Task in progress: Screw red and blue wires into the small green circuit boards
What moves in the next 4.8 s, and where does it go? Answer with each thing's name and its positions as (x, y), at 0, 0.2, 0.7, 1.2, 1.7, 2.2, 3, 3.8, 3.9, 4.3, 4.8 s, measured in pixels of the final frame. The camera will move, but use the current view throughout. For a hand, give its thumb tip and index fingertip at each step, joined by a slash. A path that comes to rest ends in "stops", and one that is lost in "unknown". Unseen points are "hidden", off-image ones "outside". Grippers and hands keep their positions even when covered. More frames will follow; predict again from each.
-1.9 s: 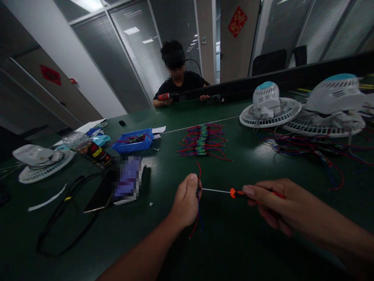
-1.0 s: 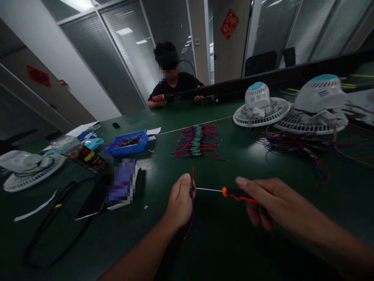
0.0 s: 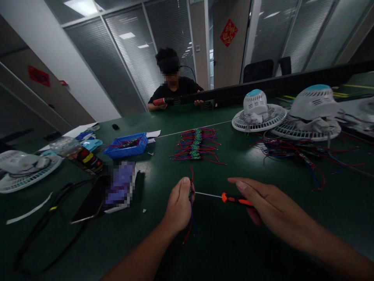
right hand: (237, 183)/(226, 183) (235, 184)/(229, 180) (231, 186)/(232, 177) (236, 180)/(229, 179) (233, 184)/(233, 173) (238, 177)/(230, 176) (234, 182)/(232, 173) (233, 187)/(233, 180) (233, 187)/(234, 180) (232, 187)/(234, 180) (239, 178)/(232, 176)

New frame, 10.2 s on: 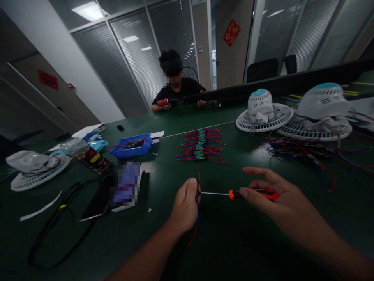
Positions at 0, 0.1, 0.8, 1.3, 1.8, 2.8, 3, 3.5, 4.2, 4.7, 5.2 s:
small green circuit board with red and blue wires: (198, 195) (197, 195) (197, 193) (196, 194) (197, 194) (197, 194) (197, 194) (194, 192) (193, 188) stops
right hand: (240, 185)/(241, 173) (240, 186)/(241, 173) (240, 188)/(241, 174) (244, 179)/(238, 177) (242, 184)/(241, 174) (242, 183)/(238, 174) (241, 184)/(239, 173) (240, 188)/(242, 172) (239, 192)/(236, 185) (238, 189)/(236, 183) (242, 185)/(241, 173)

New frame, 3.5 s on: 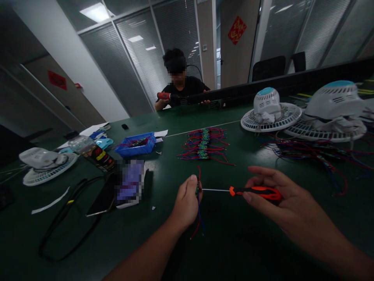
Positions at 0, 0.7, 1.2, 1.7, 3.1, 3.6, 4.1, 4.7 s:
orange and black screwdriver: (240, 191) (239, 191) (240, 193) (241, 191) (206, 184) (213, 180) (222, 189) (219, 188)
small green circuit board with red and blue wires: (198, 191) (197, 187) (197, 186) (198, 186) (197, 196) (204, 189) (213, 199) (213, 198)
left hand: (196, 173)/(202, 189) (196, 172)/(202, 187) (203, 179)/(203, 192) (202, 179)/(202, 192) (198, 177)/(203, 181) (199, 181)/(194, 171) (214, 204)/(214, 195) (212, 202)/(215, 198)
right hand: (245, 189)/(247, 172) (245, 193)/(241, 186) (243, 190)/(240, 183) (248, 186)/(246, 173) (207, 195)/(212, 201) (215, 192)/(218, 196) (224, 199)/(229, 202) (222, 199)/(227, 200)

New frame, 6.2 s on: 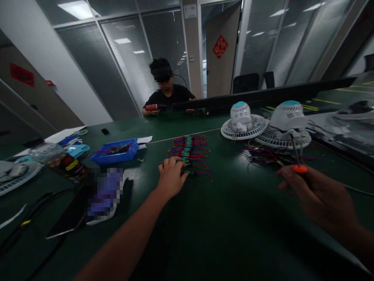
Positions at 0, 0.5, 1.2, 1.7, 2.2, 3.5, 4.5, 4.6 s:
orange and black screwdriver: (300, 169) (295, 158) (302, 158) (293, 147) hidden (212, 194) (211, 207) (211, 207)
small green circuit board with red and blue wires: hidden hidden hidden hidden hidden (168, 191) (179, 191) (179, 190)
left hand: (184, 174)/(184, 168) (185, 171)/(184, 169) (197, 212)/(198, 213) (196, 212)/(198, 214) (197, 212)/(198, 215) (167, 183)/(176, 187) (178, 184)/(186, 187) (178, 185)/(185, 188)
right hand: (281, 171)/(281, 183) (288, 163)/(292, 170) (288, 158)/(290, 168) (276, 150)/(286, 151) unknown

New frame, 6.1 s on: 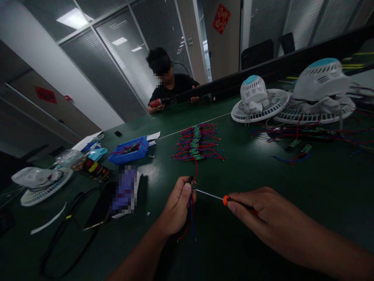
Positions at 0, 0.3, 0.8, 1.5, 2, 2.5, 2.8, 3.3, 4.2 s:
orange and black screwdriver: (229, 202) (231, 193) (230, 193) (231, 194) (231, 192) stops
right hand: (227, 203)/(240, 225) (234, 183)/(229, 192) (230, 186)/(240, 211) (233, 194)/(226, 200) (234, 179)/(238, 202) (230, 191)/(231, 203) (231, 194)/(227, 199) (244, 176)/(232, 182) (232, 192)/(228, 193)

